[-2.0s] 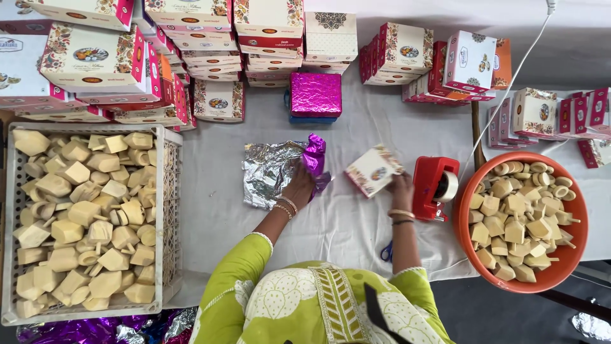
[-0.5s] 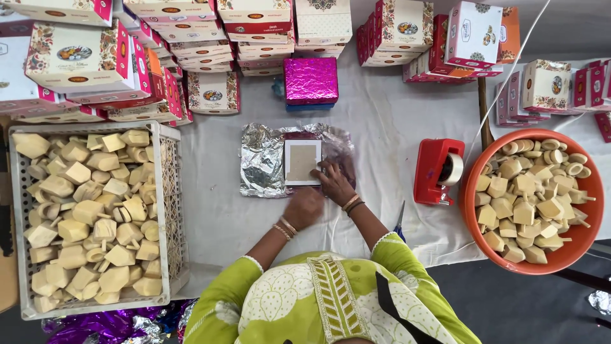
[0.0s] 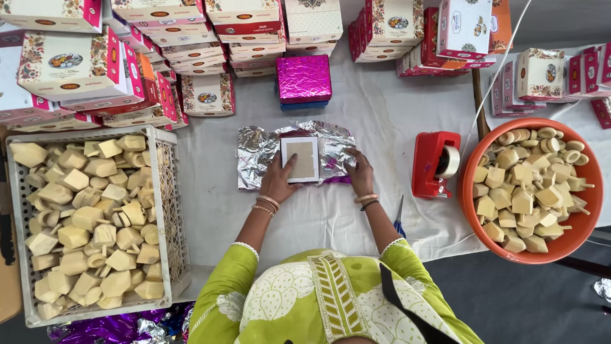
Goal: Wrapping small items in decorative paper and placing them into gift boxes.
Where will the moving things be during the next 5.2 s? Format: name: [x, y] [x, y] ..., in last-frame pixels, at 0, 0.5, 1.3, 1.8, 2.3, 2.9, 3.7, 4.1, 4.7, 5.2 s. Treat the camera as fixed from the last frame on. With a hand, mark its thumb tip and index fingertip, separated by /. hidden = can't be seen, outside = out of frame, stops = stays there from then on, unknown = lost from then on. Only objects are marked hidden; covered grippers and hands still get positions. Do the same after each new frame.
small floral cardboard box: [300, 160] [301, 159] [291, 157] [290, 159] [290, 151] [293, 151] [291, 151] [292, 146] stops
left hand: [300, 187]/[295, 154] [294, 185]/[295, 152] [304, 180]/[295, 170] [302, 186]/[299, 191] [302, 171]/[303, 156] [299, 173]/[303, 156] [303, 173]/[300, 149] stops
right hand: [345, 165]/[348, 149] [329, 180]/[324, 147] [307, 160]/[298, 134] [303, 162]/[294, 138] [305, 160]/[293, 140] [323, 109]/[321, 106] [328, 120]/[327, 115] [319, 195]/[329, 186] [320, 193]/[332, 184] [320, 184]/[328, 181]

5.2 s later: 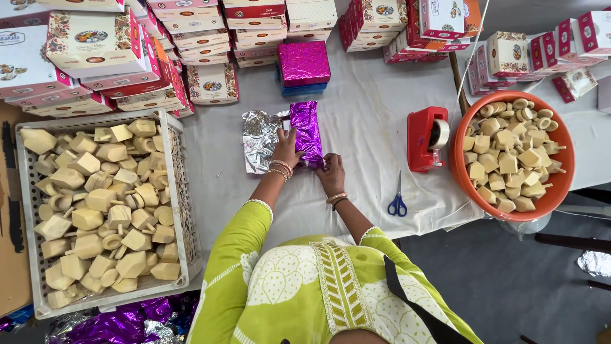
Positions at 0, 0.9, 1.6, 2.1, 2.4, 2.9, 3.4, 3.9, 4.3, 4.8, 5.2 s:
left hand: [304, 154]/[295, 128] [303, 154]/[292, 126] [289, 136]/[288, 124] [289, 130]/[287, 126] [296, 132]/[292, 126] [290, 130]/[289, 130] [292, 131]/[290, 127] [294, 133]/[294, 123] [297, 127]/[294, 121] [291, 127]/[282, 110] [294, 137]/[280, 125]
right hand: [318, 163]/[325, 159] [327, 160]/[327, 158] [298, 148]/[294, 130] [300, 139]/[300, 125] [300, 141]/[300, 120] [299, 142]/[299, 118] [300, 141]/[299, 118] [299, 143]/[298, 117] [300, 141]/[303, 123] [299, 140]/[297, 121] [297, 143]/[295, 122]

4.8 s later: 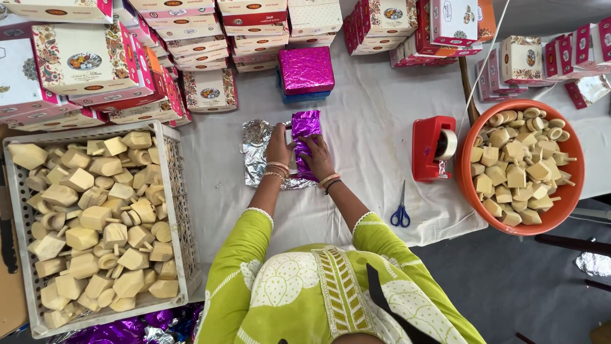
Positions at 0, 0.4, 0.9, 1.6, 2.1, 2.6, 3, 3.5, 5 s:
small floral cardboard box: [291, 148] [289, 151] [288, 153] [282, 154] stops
purple and silver foil sheet: [284, 150] [281, 151] [278, 154] [279, 154] [272, 158] [274, 155] [275, 155] [275, 157] [280, 150]
left hand: [292, 140]/[284, 123] [295, 148]/[281, 136] [262, 149]/[261, 143] [258, 159]/[228, 142] [250, 191]/[244, 190] [257, 185]/[253, 183] [261, 186]/[257, 182] [261, 188]/[258, 185] [268, 164]/[264, 147]
right hand: [300, 154]/[299, 136] [299, 158]/[297, 136] [297, 161]/[293, 138] [279, 125]/[272, 123] [266, 125]/[263, 121] [265, 118]/[263, 114] [267, 122]/[265, 116] [261, 124]/[262, 116] [291, 171]/[286, 134]

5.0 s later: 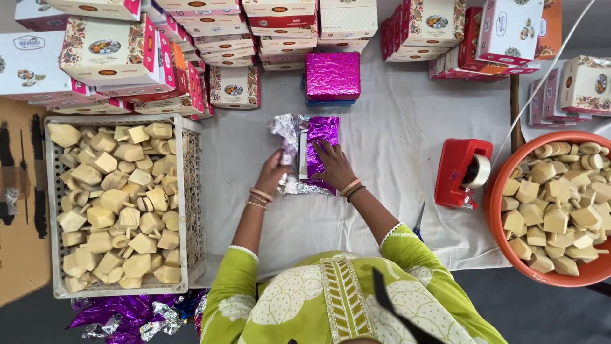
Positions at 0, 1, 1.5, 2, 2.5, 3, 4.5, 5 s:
purple and silver foil sheet: [305, 155] [317, 152] [316, 151] [315, 151] [316, 153] [316, 153] [319, 152] [322, 147]
left hand: [292, 167]/[291, 149] [333, 174]/[321, 141] [339, 189]/[330, 155] [335, 189]/[331, 156] [334, 186]/[332, 155] [335, 189]/[334, 157] [309, 144]/[297, 138] [315, 139]/[307, 129]
right hand: [313, 179]/[313, 141] [324, 141]/[332, 125] [329, 136]/[335, 125] [329, 138]/[337, 131] [330, 150]/[336, 147] [333, 148]/[335, 148] [335, 147]/[340, 135] [340, 150]/[345, 128]

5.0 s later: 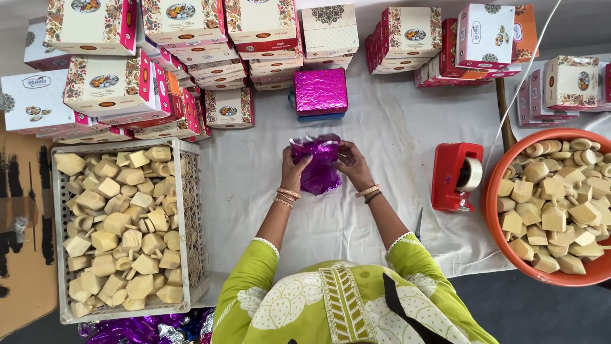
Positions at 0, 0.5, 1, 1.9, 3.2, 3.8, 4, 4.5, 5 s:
left hand: [309, 156]/[301, 147] [315, 165]/[306, 156] [315, 164]/[310, 157] [314, 162]/[307, 156] [321, 158]/[309, 147] [317, 151]/[307, 152] [316, 150]/[307, 152] [312, 146]/[304, 149] [307, 165]/[290, 157]
right hand: [335, 164]/[337, 143] [335, 173]/[336, 151] [342, 164]/[340, 160] [324, 170]/[343, 147] [332, 162]/[334, 154] [323, 163]/[324, 158] [321, 162]/[324, 156] [320, 165]/[319, 159] [320, 167]/[307, 161]

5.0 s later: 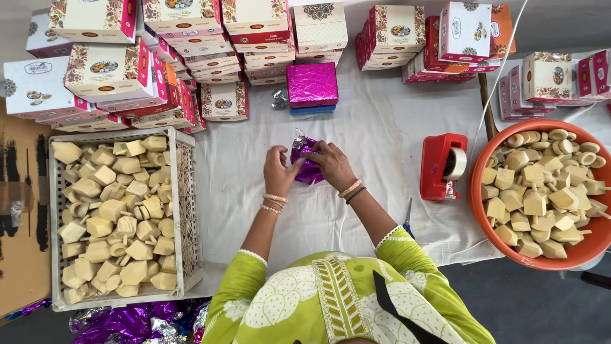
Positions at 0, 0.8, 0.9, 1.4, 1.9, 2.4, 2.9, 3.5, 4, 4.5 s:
left hand: [303, 158]/[286, 150] [305, 162]/[303, 157] [307, 163]/[305, 156] [298, 163]/[293, 157] [296, 160]/[294, 156] [300, 165]/[302, 154] [303, 166]/[307, 155] [302, 170]/[309, 156] [311, 174]/[313, 153] [313, 176]/[313, 154]
right hand: [316, 161]/[303, 154] [317, 162]/[306, 152] [319, 160]/[308, 150] [315, 156]/[313, 143] [315, 157]/[304, 153] [315, 154]/[313, 142] [310, 153]/[316, 141] [322, 148]/[320, 137] [317, 153]/[318, 139] [317, 146]/[306, 128]

